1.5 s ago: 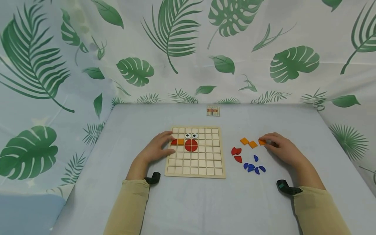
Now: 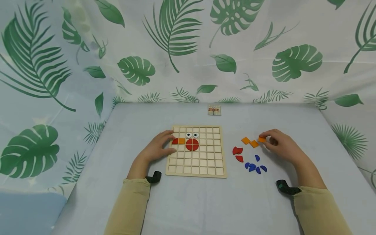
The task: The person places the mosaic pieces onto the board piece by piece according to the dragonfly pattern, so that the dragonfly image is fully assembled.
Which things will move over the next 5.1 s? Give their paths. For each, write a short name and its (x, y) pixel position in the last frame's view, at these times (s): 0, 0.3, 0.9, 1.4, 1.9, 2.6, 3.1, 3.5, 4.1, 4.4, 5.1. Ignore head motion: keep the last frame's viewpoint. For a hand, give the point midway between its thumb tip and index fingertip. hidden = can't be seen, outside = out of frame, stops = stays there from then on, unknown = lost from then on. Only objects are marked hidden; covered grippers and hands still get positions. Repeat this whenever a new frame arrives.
orange square tile: (263, 140) (254, 136) (222, 132) (199, 138) (184, 145) (181, 146) stops
right hand: (268, 140) (259, 137) (229, 133) (206, 138) (190, 145) (188, 148) (188, 149) (188, 149) (187, 147) (190, 142) (231, 139)

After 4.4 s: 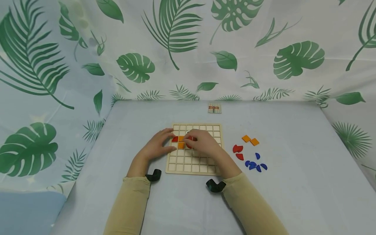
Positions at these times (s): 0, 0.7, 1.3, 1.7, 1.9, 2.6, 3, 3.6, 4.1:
red quarter-circle tile: (235, 148) (235, 148) (235, 148) (235, 148) (235, 149) (234, 147) (231, 140) (206, 138) (182, 140)
right hand: (190, 141) (231, 137) (240, 145) (241, 147) (240, 148) (238, 148) (236, 142) (211, 138) (188, 140)

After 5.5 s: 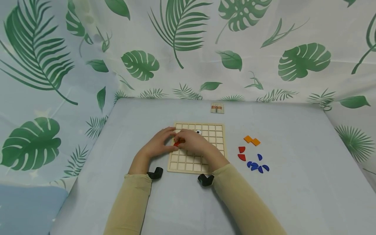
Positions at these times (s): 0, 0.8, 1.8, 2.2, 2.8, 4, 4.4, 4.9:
orange square tile: (256, 142) hidden (256, 142) (256, 143) (256, 144) (230, 135) (212, 137) (206, 139)
right hand: (183, 143) (227, 129) (261, 142) (262, 143) (262, 143) (234, 135) (216, 138) (211, 139)

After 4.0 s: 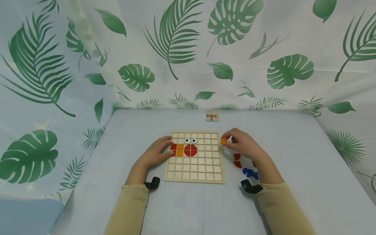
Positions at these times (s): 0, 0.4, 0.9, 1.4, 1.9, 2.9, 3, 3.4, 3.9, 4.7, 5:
orange square tile: (224, 141) (206, 144) (201, 146) stops
right hand: (228, 141) (211, 144) (206, 146) (205, 147) (206, 147) (211, 142) (214, 140) (229, 142) (241, 152) (241, 156) (240, 155)

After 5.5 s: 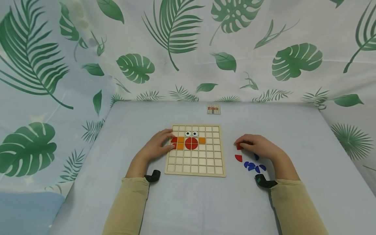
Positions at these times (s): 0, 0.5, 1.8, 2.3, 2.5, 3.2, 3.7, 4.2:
red quarter-circle tile: (239, 147) (239, 146) (226, 138) (211, 137) (210, 137) (208, 140) stops
right hand: (243, 145) (243, 146) (231, 138) (216, 138) (214, 138) stops

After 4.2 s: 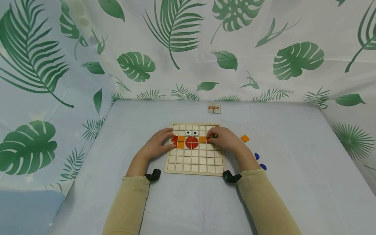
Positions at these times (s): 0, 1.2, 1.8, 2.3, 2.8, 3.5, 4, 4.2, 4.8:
orange square tile: (245, 138) (245, 138) (245, 138) (245, 138) (246, 137) (231, 135) (215, 137) (209, 140) (203, 145)
right hand: (214, 139) (249, 136) (251, 137) (250, 138) (249, 137) (235, 135) (219, 138) (214, 141) (209, 146)

